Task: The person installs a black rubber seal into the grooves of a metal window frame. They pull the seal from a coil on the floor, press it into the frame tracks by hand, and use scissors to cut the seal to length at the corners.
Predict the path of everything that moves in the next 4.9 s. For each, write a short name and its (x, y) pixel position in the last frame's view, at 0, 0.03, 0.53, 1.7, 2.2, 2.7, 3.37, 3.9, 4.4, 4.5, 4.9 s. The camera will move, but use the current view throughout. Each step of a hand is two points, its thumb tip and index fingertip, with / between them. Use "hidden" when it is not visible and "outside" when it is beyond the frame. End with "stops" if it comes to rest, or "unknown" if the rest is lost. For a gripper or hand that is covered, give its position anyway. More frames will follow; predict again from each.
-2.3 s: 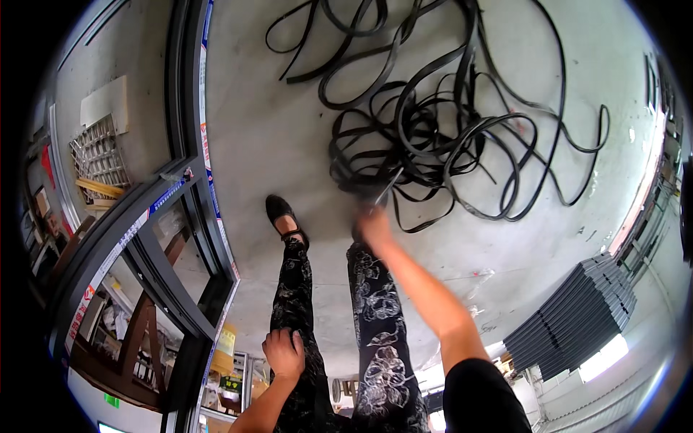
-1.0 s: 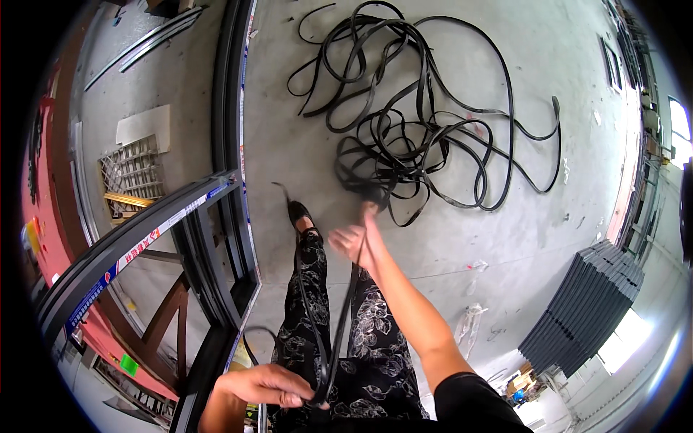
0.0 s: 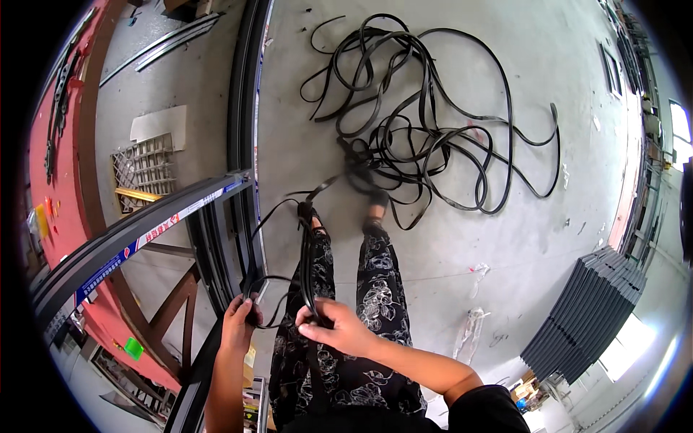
long black rubber seal strip: (307, 284) (308, 283) (304, 293) (530, 130) hidden hidden hidden (109, 348) (122, 94) (145, 138) (258, 319)
left hand: (249, 300)/(256, 298) (250, 300)/(256, 298) (268, 294)/(262, 278) (232, 278)/(232, 271) unknown

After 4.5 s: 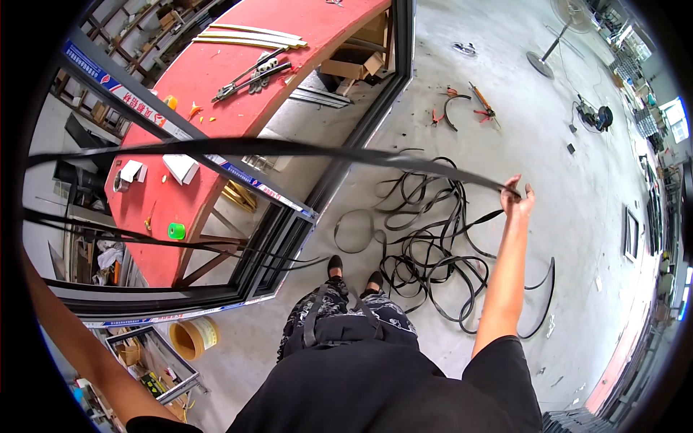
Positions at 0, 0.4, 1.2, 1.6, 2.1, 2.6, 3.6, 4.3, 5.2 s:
long black rubber seal strip: (314, 150) (295, 271) (320, 238) (295, 281) (247, 293) (218, 350) (231, 306) (242, 333) (233, 290)
right hand: (526, 186)/(517, 176) (502, 195)/(498, 193) (437, 169)/(426, 171) (427, 207)/(419, 207) (245, 323)/(247, 318) (219, 381)/(226, 380) (355, 251)/(358, 246) (240, 328)/(241, 321) (444, 114)/(445, 116)

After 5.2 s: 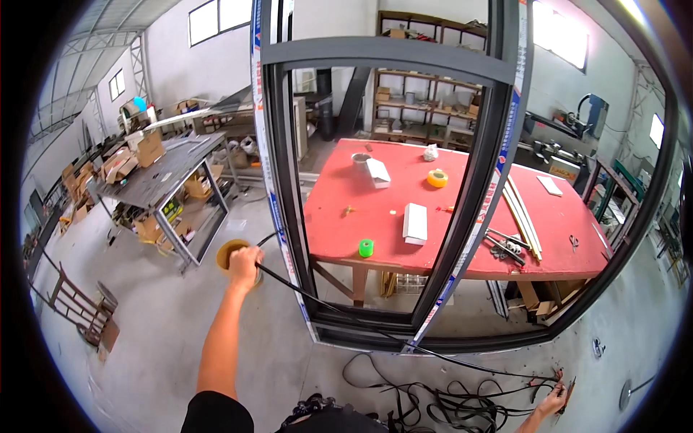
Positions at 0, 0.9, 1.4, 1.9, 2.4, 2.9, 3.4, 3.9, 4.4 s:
long black rubber seal strip: (384, 333) (332, 342) (380, 314) (450, 324) (449, 307) (455, 284) (426, 313) (447, 344) (434, 311)
left hand: (258, 255)/(256, 260) (227, 288)/(227, 294) (291, 275)/(297, 267) (378, 286)/(380, 275) (421, 351)/(423, 343) (413, 298)/(413, 309) (420, 239)/(420, 242) (349, 221)/(348, 222) (430, 260)/(431, 269)
right hand: (562, 381)/(559, 383) (491, 363)/(488, 369) (473, 345)/(470, 350) (469, 325)/(466, 319) (482, 281)/(475, 270) (497, 305)/(490, 304) (421, 367)/(425, 370) unknown

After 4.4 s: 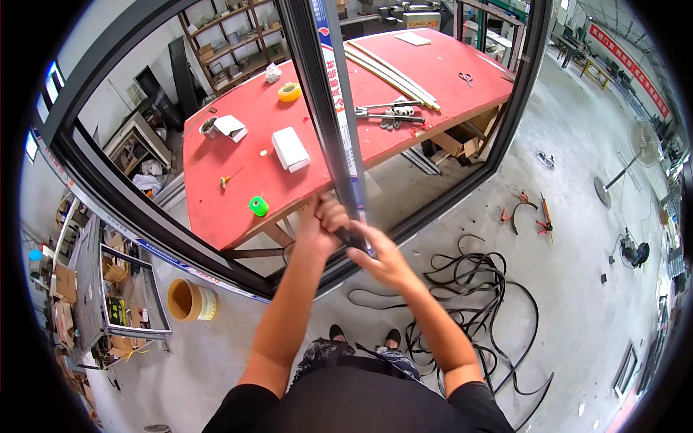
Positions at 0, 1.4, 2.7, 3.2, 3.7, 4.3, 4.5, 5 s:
long black rubber seal strip: (351, 238) (335, 244) (275, 272) (396, 262) (343, 203) (300, 148) (303, 123) (318, 102)
left hand: (310, 190)/(316, 199) (219, 193)/(225, 193) (120, 176)/(140, 169) (377, 204)/(405, 218) (329, 148)/(360, 162) (282, 102)/(308, 121) (290, 95)/(311, 105) (311, 77)/(325, 83)
right hand: (356, 252)/(360, 231) (555, 285)/(550, 294) (474, 303)/(479, 301) (395, 274)/(385, 261) (354, 215)/(351, 222) (305, 167)/(305, 166) (313, 141)/(309, 147) (325, 104)/(314, 111)

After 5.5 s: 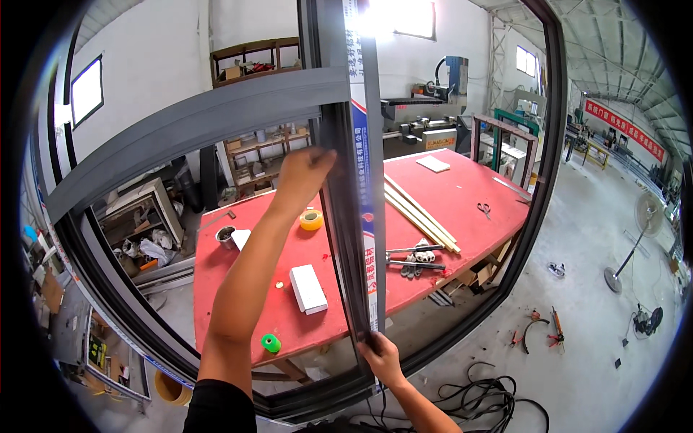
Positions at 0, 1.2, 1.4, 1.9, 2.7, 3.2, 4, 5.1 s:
long black rubber seal strip: (349, 260) (363, 379) (364, 379) (370, 377) (379, 386) (392, 393) (496, 389) (475, 278)
left hand: (332, 153)/(331, 165) (321, 243)/(319, 242) (334, 255)/(329, 252) (349, 254)/(343, 251) (342, 253)/(336, 251) (323, 257)/(318, 255) (494, 396)/(502, 380) (473, 280)/(471, 280)
right hand: (362, 343)/(362, 336) (357, 398)/(358, 399) (360, 391)/(356, 390) (363, 382)/(364, 383) (366, 388)/(365, 387) (375, 398)/(373, 399) (494, 395)/(495, 398) (476, 281)/(476, 279)

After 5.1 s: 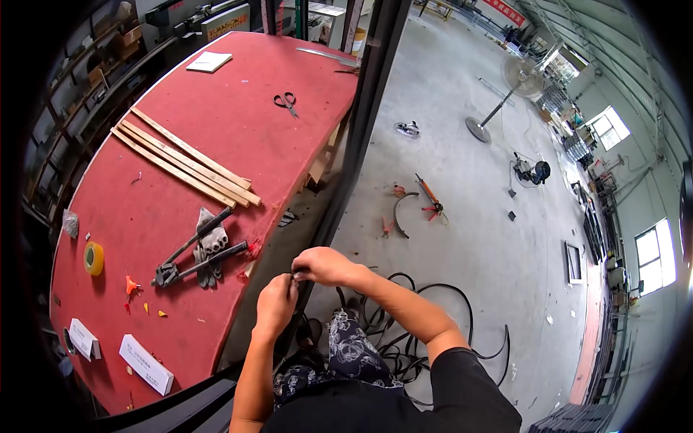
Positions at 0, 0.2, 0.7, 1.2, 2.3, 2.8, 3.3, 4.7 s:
long black rubber seal strip: (295, 275) (274, 259) (270, 207) (265, 211) (269, 351) outside outside outside
black-handled scissors: (287, 104) (287, 104) (287, 104) (282, 98) (318, 301) outside outside outside
left hand: (293, 283)/(291, 282) (272, 266)/(273, 269) (254, 198)/(260, 201) (267, 208)/(267, 215) (274, 358)/(281, 355) outside outside outside
right hand: (299, 279)/(298, 270) (279, 262)/(278, 255) (319, 165)/(317, 164) (284, 107)/(279, 107) (332, 298)/(316, 300) outside outside outside

